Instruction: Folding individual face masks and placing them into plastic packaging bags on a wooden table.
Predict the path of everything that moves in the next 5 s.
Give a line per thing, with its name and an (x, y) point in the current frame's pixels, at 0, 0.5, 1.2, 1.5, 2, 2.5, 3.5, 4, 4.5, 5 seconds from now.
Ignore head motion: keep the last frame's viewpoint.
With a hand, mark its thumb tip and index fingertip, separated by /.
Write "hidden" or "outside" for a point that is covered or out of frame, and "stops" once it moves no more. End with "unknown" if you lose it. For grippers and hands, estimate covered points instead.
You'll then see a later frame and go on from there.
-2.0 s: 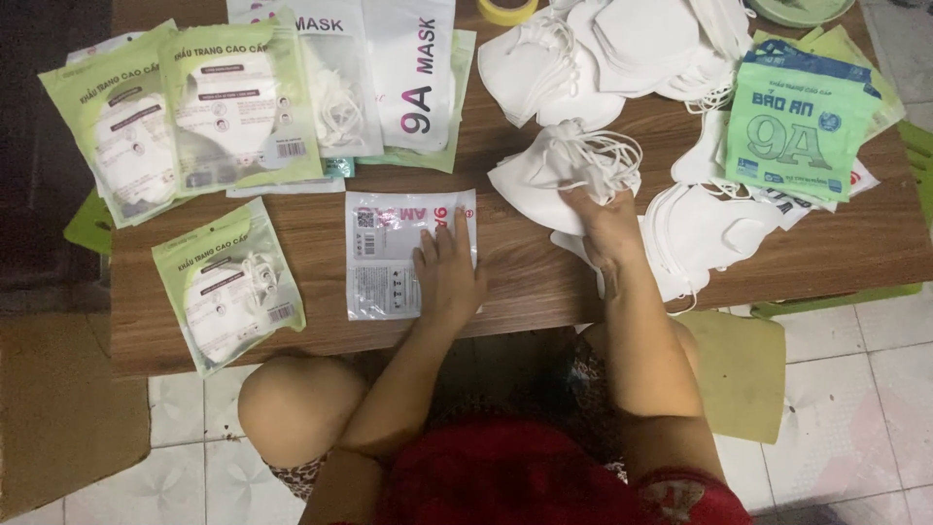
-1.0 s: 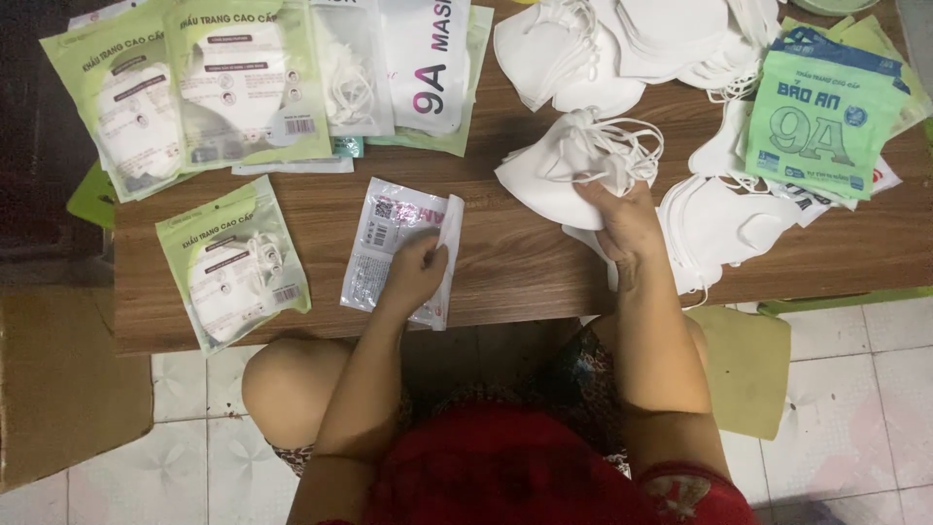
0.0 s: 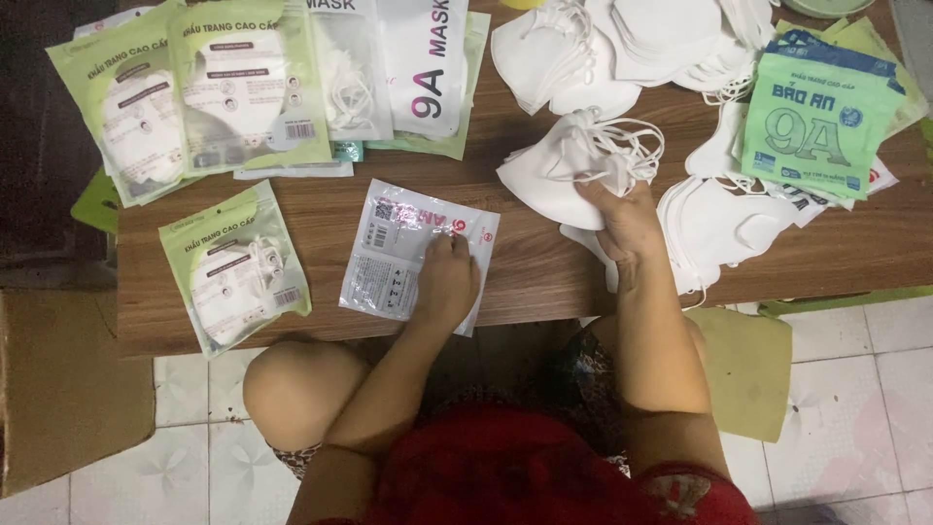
white 9A mask packaging bag with red lettering: (417, 255) (412, 253) (397, 252) (396, 260) (385, 252) (385, 263) (454, 281) (392, 295) (193, 272) (168, 256)
bunch of folded white masks: (573, 168) (575, 168) (489, 238) (476, 249) (462, 250) (469, 261) (437, 274) hidden hidden hidden
left hand: (472, 261)/(461, 241) (470, 267)/(462, 250) (466, 239)/(461, 229) (451, 249)/(444, 254) (432, 245)/(431, 243) (437, 248)/(433, 246) (403, 267)/(359, 232) (376, 298)/(360, 281) (259, 326)/(223, 275) (215, 329)/(198, 263)
right hand: (574, 191)/(590, 159) (580, 186)/(594, 156) (494, 247)/(495, 219) (479, 257)/(488, 238) (484, 271)/(484, 258) (478, 271)/(471, 256) (470, 249)/(464, 244) (470, 228)/(464, 227) (453, 247)/(451, 243) (484, 239)/(481, 229)

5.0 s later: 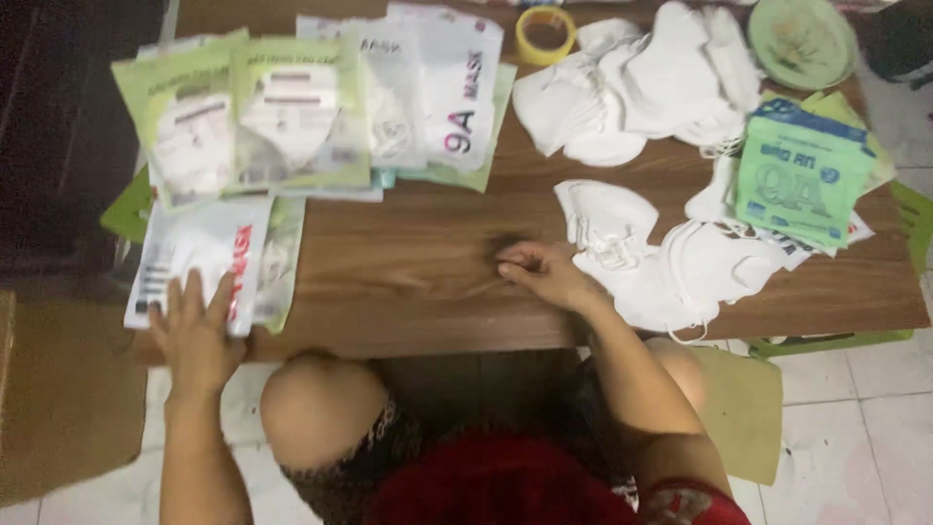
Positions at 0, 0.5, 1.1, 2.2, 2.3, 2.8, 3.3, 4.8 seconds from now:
white folded face mask: hidden (607, 211) (587, 212) (488, 261) (489, 258) (486, 260) (487, 261) hidden
white folded face mask: hidden hidden hidden (575, 216) (575, 216) (577, 221) (579, 219) (511, 279)
left hand: (234, 339)/(229, 271) (402, 315)/(404, 249) (385, 237)/(360, 205) (462, 242)/(470, 238) (463, 241)/(472, 237) (462, 239)/(472, 238) (461, 239)/(471, 240) (483, 254)/(496, 255)
right hand: (506, 265)/(503, 256) (609, 216)/(636, 179) (591, 219)/(617, 187) (577, 222)/(591, 188) (579, 226)/(594, 194) (589, 226)/(597, 203) (593, 226)/(600, 199) (506, 275)/(511, 257)

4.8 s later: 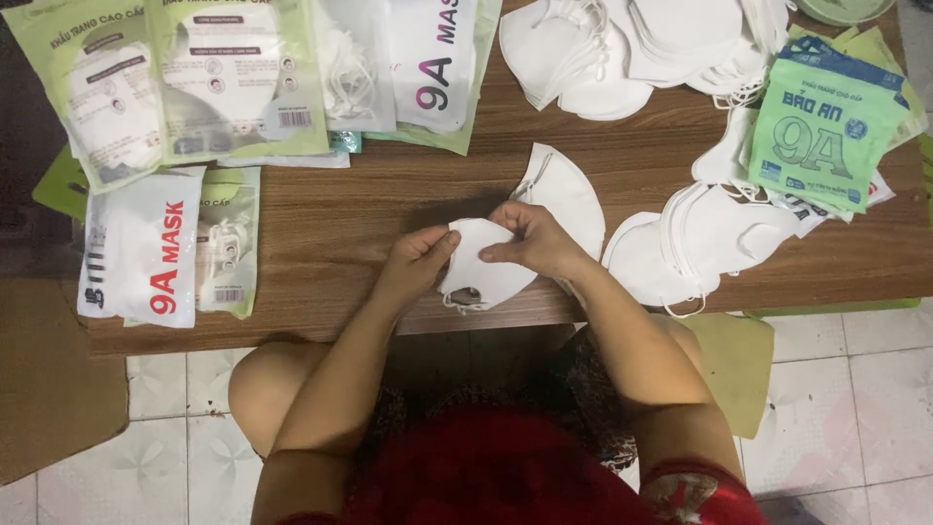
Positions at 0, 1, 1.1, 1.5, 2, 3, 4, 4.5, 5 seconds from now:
white folded face mask: (485, 262) (450, 235) (454, 238) (455, 239) (449, 232) hidden hidden hidden hidden
white folded face mask: (566, 191) (566, 191) (566, 191) (560, 196) (561, 196) (479, 265) (453, 236) (447, 239) hidden
white folded face mask: hidden hidden hidden hidden hidden (565, 194) (557, 194) (505, 259) (478, 264)
left hand: (454, 235)/(469, 235) (423, 219)/(436, 211) (423, 217)/(437, 210) (426, 218)/(441, 213) (421, 217)/(434, 212) (449, 237)/(459, 229) (426, 221)/(437, 213) (431, 222)/(441, 214) (445, 236)/(455, 230)
right hand: (481, 258)/(486, 238) (570, 191)/(587, 167) (567, 197)/(588, 171) (571, 200)/(586, 172) (569, 179)/(576, 169) (480, 247)/(482, 240) (565, 200)/(573, 185) (512, 245)/(507, 211) (484, 247)/(484, 230)

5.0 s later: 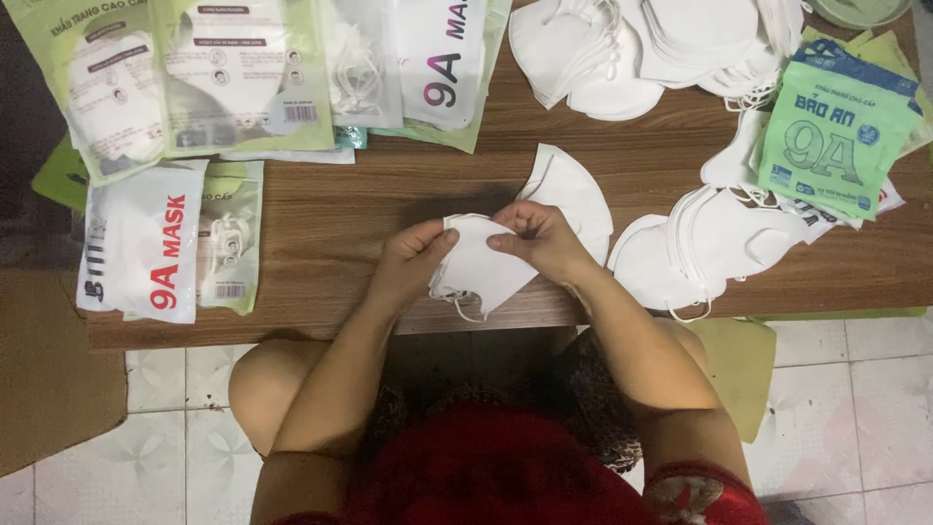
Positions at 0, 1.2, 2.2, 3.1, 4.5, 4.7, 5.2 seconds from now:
white folded face mask: (484, 262) (463, 240) hidden hidden hidden hidden hidden
white folded face mask: (571, 188) (563, 192) (494, 252) (463, 232) hidden hidden hidden
white folded face mask: hidden hidden (568, 187) (568, 187) (492, 266) (489, 263) (491, 247)
left hand: (451, 233)/(460, 227) (438, 221)/(446, 210) (444, 224)/(452, 217) (424, 217)/(430, 203) (450, 231)/(451, 214) (459, 233)/(459, 216) (466, 223)/(469, 203)
right hand: (490, 246)/(490, 228) (574, 201)/(592, 168) (504, 226)/(507, 213) (579, 183)/(590, 165) (502, 237)/(507, 230) (494, 236)/(499, 229) (499, 236)/(506, 206)

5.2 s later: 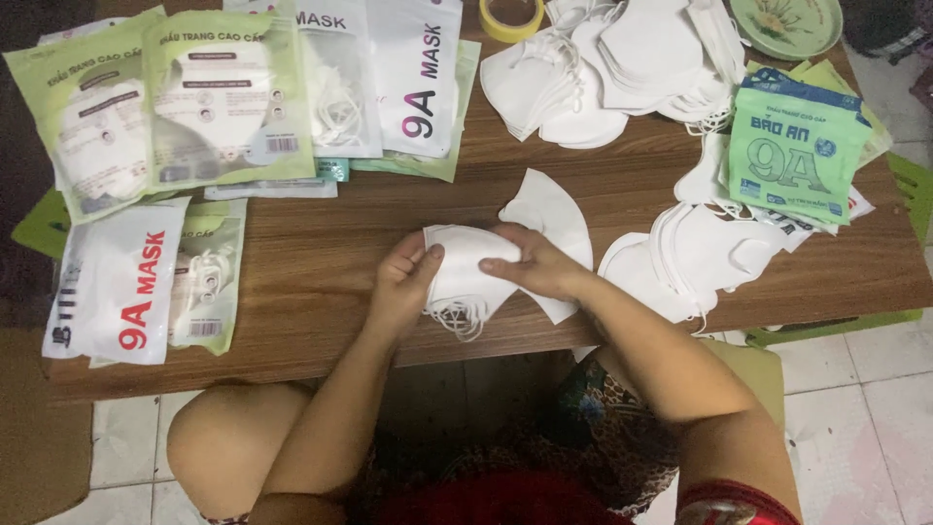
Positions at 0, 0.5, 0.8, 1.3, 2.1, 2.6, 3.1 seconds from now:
white folded face mask: (469, 268) (461, 258) (450, 259) (423, 256) hidden hidden hidden
white folded face mask: (551, 209) (551, 209) (543, 206) (493, 252) (455, 258) (440, 248) (424, 248)
white folded face mask: hidden (554, 284) (554, 284) (554, 284) (550, 273) (528, 235) (507, 241)
left hand: (443, 248)/(446, 229) (432, 255)/(428, 225) (428, 257)/(435, 246) (424, 252)/(431, 246) (421, 242)/(425, 241) (401, 238)/(409, 235) (401, 240)/(408, 240)
right hand: (477, 259)/(485, 233) (556, 197)/(570, 181) (551, 209)/(564, 188) (506, 239)/(505, 232) (557, 245)/(562, 222) (579, 232)/(560, 217) (552, 235)/(545, 223)

